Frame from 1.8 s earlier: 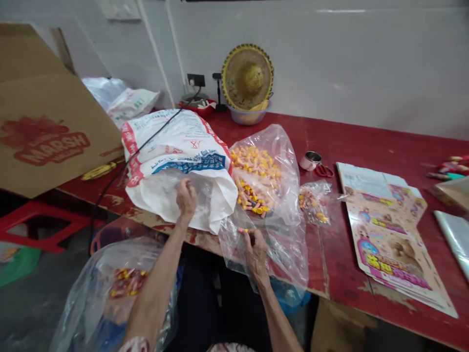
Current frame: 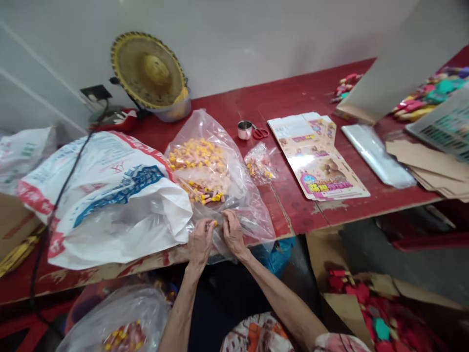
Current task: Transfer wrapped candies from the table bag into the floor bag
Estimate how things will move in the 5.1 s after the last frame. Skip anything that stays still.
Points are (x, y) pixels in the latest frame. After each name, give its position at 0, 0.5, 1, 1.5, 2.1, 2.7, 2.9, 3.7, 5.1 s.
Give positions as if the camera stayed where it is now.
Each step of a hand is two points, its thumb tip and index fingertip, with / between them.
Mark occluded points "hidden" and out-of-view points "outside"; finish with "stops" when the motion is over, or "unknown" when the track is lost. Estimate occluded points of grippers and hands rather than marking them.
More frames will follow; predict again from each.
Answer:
pink and yellow candy: hidden hidden hidden hidden (221, 203) (222, 208) (221, 206) (220, 215) hidden
left hand: (212, 222)/(210, 221) (212, 212)/(206, 216) (209, 215)/(203, 217) (211, 216)/(209, 219) (197, 216)/(201, 221) (204, 212)/(203, 215) (203, 215)/(202, 214) (145, 227)/(145, 224) (231, 227)/(234, 229)
right hand: (225, 219)/(218, 213) (228, 217)/(221, 208) (220, 211)/(214, 199) (216, 202)/(213, 199) (221, 206)/(216, 202) (221, 210)/(215, 206) (221, 210)/(215, 204) (219, 216)/(217, 215) (246, 220)/(239, 218)

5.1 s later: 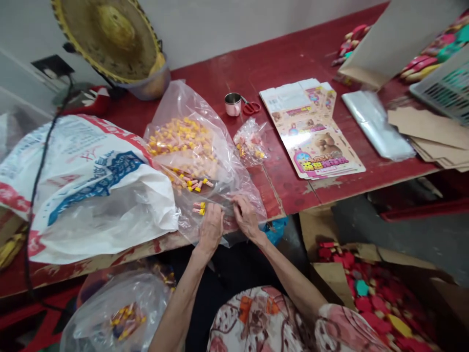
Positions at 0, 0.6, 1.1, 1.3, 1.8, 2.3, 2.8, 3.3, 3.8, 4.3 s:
pink and yellow candy: (199, 211) (199, 211) (199, 211) (199, 211) (199, 211) (199, 211) (206, 206) (209, 210) (212, 214) (207, 218)
pink and yellow candy: hidden hidden (213, 217) (208, 222) (196, 236) hidden hidden hidden hidden hidden
left hand: (221, 213)/(225, 214) (220, 214)/(224, 212) (213, 216)/(206, 207) (213, 224)/(218, 218) (197, 236)/(195, 228) (117, 323)/(122, 316) (198, 207)/(188, 202) (204, 221)/(208, 218) (205, 219)/(205, 214) (191, 225)/(191, 217)
right hand: (236, 205)/(228, 203) (233, 208)/(225, 207) (233, 207)/(225, 205) (234, 209)/(225, 206) (232, 212)/(227, 210) (230, 212)/(226, 212) (230, 211)/(225, 210) (229, 212)/(225, 210) (229, 211)/(223, 205) (209, 221)/(199, 218)

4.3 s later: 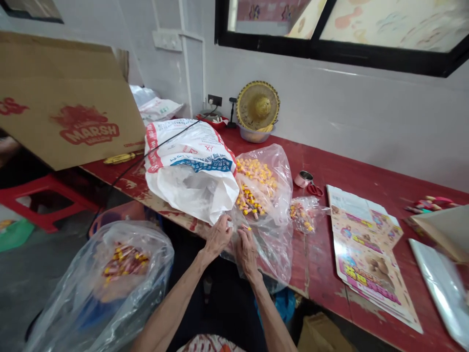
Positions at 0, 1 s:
pink and yellow candy: (240, 235) (230, 233)

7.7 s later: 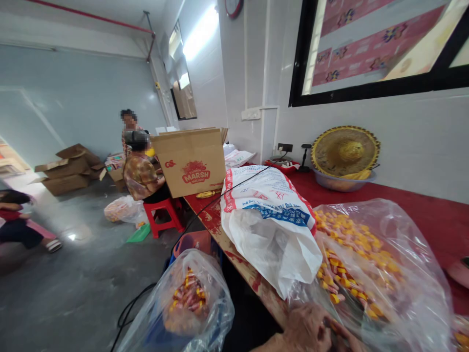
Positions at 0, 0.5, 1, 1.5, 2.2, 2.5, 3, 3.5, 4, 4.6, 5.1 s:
pink and yellow candy: hidden hidden hidden (309, 312) (313, 311) (310, 310) (329, 317) stops
pink and yellow candy: hidden hidden hidden hidden hidden hidden (357, 332) (356, 333) (355, 337) (352, 333) (368, 342)
left hand: (325, 336)/(327, 323) (323, 330)/(323, 319) (323, 324)/(323, 320) (313, 294)/(305, 293) (326, 302)/(310, 294) (320, 301)/(307, 292) (318, 315)/(317, 315) (318, 329)/(327, 333) (312, 323)/(325, 328) (277, 253)/(281, 252) (276, 242)/(278, 238)

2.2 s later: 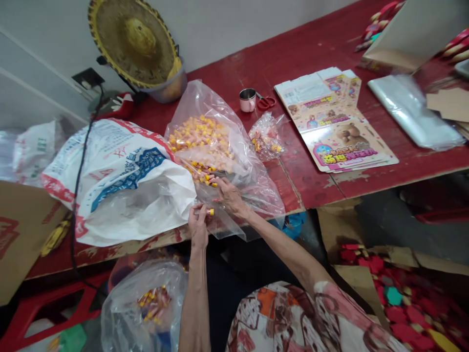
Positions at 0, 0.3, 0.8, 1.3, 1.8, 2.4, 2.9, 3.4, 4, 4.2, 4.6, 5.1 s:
pink and yellow candy: (210, 212) (208, 214) (219, 202) (219, 202) (219, 202) (219, 202) (219, 202) (219, 202) (219, 202) (219, 202) (219, 202) hidden
pink and yellow candy: hidden hidden (230, 193) (228, 196) (228, 198) (228, 197) (235, 191) (235, 193) (236, 194) (231, 195) (231, 194) (220, 211)
left hand: (206, 203)/(203, 205) (205, 206)/(201, 207) (211, 212)/(212, 211) (216, 219)/(221, 213) (211, 221)/(216, 215) (168, 209)/(171, 204) (170, 196)/(167, 192) (170, 198)/(164, 193) (199, 208)/(198, 198) (206, 207)/(205, 197) (205, 209)/(204, 202) (208, 218)/(205, 217)
right hand: (218, 187)/(210, 182) (214, 191)/(209, 182) (231, 195)/(225, 191) (224, 201)/(226, 195) (223, 203)/(227, 195) (224, 203)/(228, 194) (231, 197)/(232, 190) unknown

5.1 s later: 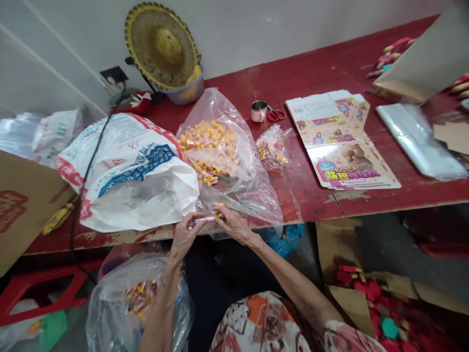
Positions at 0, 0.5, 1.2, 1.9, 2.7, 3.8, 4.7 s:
pink and yellow candy: (219, 212) (220, 207) (220, 206) (219, 205) (212, 216) stops
left hand: (207, 217)/(204, 217) (217, 214)/(216, 214) (216, 208)/(213, 212) (214, 208)/(211, 212) (207, 208)/(205, 207) (207, 211)/(208, 210) (203, 209)/(205, 208)
right hand: (215, 218)/(209, 213) (239, 202)/(231, 200) (238, 204)/(229, 202) (238, 205)/(230, 202) (219, 207)/(214, 203) (218, 194)/(223, 191) (227, 200)/(225, 196)

